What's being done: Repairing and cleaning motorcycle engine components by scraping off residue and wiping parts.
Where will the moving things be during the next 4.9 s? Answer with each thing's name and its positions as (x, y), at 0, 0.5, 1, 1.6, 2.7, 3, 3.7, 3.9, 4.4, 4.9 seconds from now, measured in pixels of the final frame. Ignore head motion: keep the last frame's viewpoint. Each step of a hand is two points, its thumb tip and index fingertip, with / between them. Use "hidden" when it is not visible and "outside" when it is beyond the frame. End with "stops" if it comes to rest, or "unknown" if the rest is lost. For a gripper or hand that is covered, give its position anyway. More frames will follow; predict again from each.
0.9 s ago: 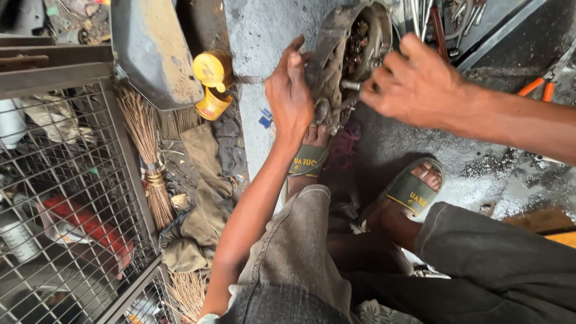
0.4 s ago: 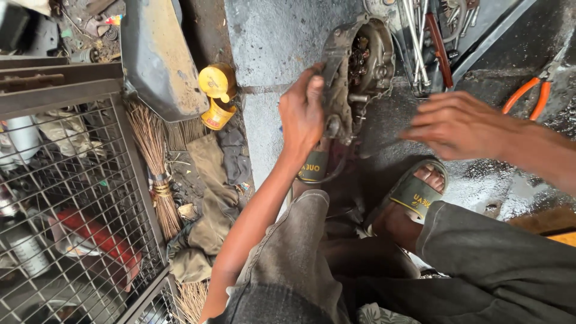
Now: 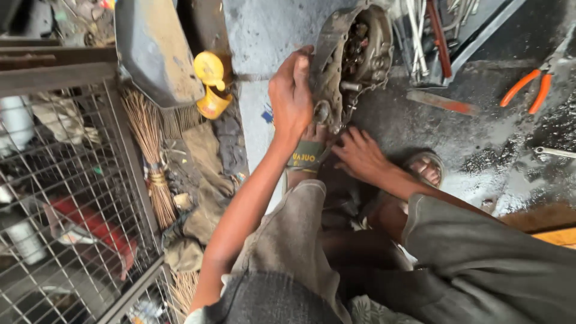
grey metal engine cover with cable: (351, 61) (357, 40) (360, 46) (354, 48) outside outside (343, 46) (330, 48) (373, 99) (358, 109)
purple and maroon rag: (337, 155) (330, 80) (343, 77) (397, 140) (401, 133) (404, 133) (549, 4) (450, 34) (360, 59) (418, 111)
left hand: (303, 64)/(306, 55) (302, 55)/(309, 56) (300, 57)/(309, 50) (333, 87)/(312, 58) (295, 43)/outside (298, 44)/outside (311, 111)/(336, 74) (317, 111)/(343, 81) (338, 138)/(367, 125) (326, 146)/(348, 137)
right hand: (342, 169)/(336, 150) (337, 96)/(331, 79) (353, 112)/(343, 103) (398, 139)/(396, 128) (402, 132)/(401, 120) (401, 131)/(400, 119) (487, 26)/(480, 9) (356, 88)/(346, 58) (352, 49)/(344, 52) (388, 111)/(387, 97)

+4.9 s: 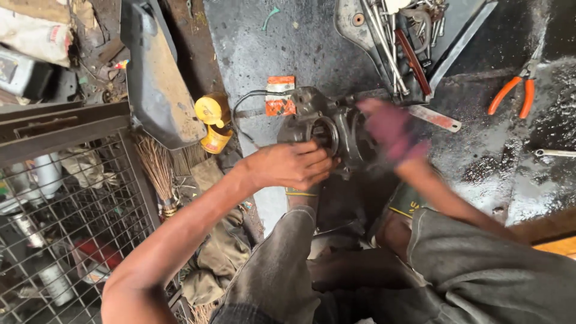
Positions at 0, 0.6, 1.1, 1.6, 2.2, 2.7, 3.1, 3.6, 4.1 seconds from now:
grey metal engine cover with cable: (337, 133) (324, 125) (320, 128) (331, 126) (336, 130) (338, 131) (338, 135) (343, 138) (344, 130)
purple and maroon rag: (392, 131) (350, 143) (345, 129) (370, 104) (354, 103) (362, 103) (353, 106) (347, 111) (400, 94)
left hand: (312, 170)/(331, 160) (327, 170)/(292, 95) (329, 149)/(309, 113) (338, 139)/(317, 103) (348, 147)/(328, 106) (347, 147)/(327, 107) (349, 149)/(328, 109) (352, 151)/(332, 109) (354, 150)/(333, 107)
right hand: (372, 131)/(368, 119) (353, 149)/(362, 108) (333, 145)/(331, 74) (372, 87)/(380, 79) (348, 105)/(352, 98) (348, 111)/(359, 97) (342, 112)/(353, 99) (357, 112)/(356, 99) (411, 77)/(402, 72)

